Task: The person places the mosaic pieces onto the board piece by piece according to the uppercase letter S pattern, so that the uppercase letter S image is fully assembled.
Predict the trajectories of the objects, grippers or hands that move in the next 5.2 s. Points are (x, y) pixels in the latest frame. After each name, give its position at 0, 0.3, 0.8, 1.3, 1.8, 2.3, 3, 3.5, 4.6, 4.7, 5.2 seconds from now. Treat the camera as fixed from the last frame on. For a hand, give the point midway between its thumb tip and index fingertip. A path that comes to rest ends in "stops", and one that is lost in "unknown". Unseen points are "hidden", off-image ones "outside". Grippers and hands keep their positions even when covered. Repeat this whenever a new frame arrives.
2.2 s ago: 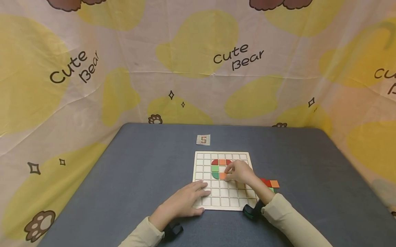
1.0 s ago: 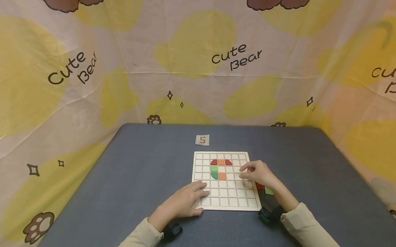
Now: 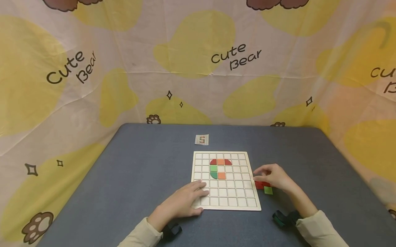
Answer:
red quarter-circle mosaic piece: (259, 186) (259, 186) (259, 186) (259, 185) (259, 185) (259, 185) (259, 186) (260, 184) (252, 177) (251, 176) (245, 175)
right hand: (252, 177) (255, 177) (256, 184) (256, 186) (256, 187) (256, 187) (256, 188) (257, 186) (250, 179) (249, 178) (243, 177)

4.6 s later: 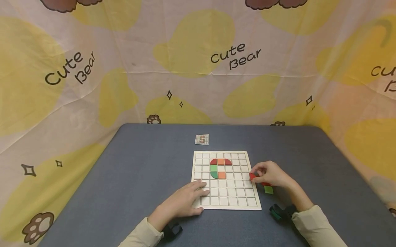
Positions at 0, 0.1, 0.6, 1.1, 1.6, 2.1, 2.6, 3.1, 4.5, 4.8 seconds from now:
red quarter-circle mosaic piece: (252, 176) (251, 176) (246, 175) (240, 175) (236, 175) (233, 175) stops
right hand: (250, 179) (250, 178) (243, 177) (238, 177) (233, 177) (230, 177) (227, 177) (226, 178) (230, 176) (235, 175)

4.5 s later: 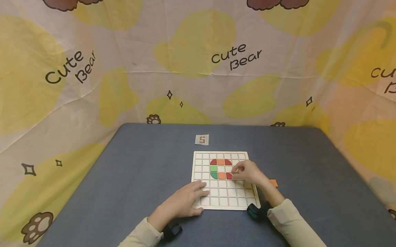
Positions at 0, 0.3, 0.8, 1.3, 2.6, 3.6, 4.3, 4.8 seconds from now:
light green square mosaic piece: (268, 190) (268, 190) (268, 190) (268, 190) (269, 190) (268, 191) (263, 187) (258, 185)
right hand: (230, 176) (235, 176) (245, 178) (255, 183) (269, 193) (268, 195) (264, 190) (258, 188)

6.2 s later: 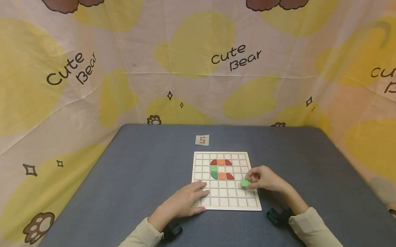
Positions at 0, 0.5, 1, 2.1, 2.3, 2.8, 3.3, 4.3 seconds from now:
light green square mosaic piece: (245, 183) (239, 182) (233, 183) stops
right hand: (245, 185) (240, 185) (234, 186) (231, 186) (231, 186) (235, 183) (243, 179) (255, 177)

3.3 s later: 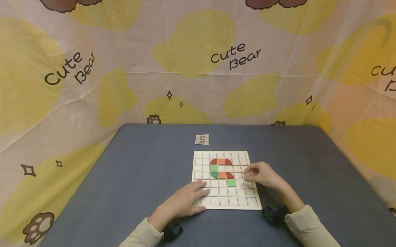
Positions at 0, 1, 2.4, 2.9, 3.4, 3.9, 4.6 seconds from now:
right hand: (243, 178) (255, 177) stops

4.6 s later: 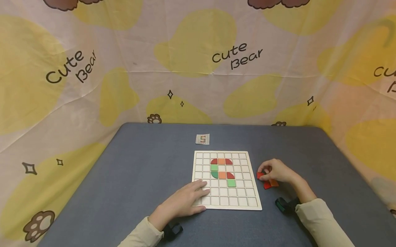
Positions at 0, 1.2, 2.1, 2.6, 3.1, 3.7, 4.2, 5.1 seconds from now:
red quarter-circle mosaic piece: (260, 176) (250, 181) (241, 186) (237, 190) (234, 192) stops
right hand: (257, 177) (247, 183) (239, 189) (235, 192) (232, 194) (230, 194) (230, 193) (242, 188)

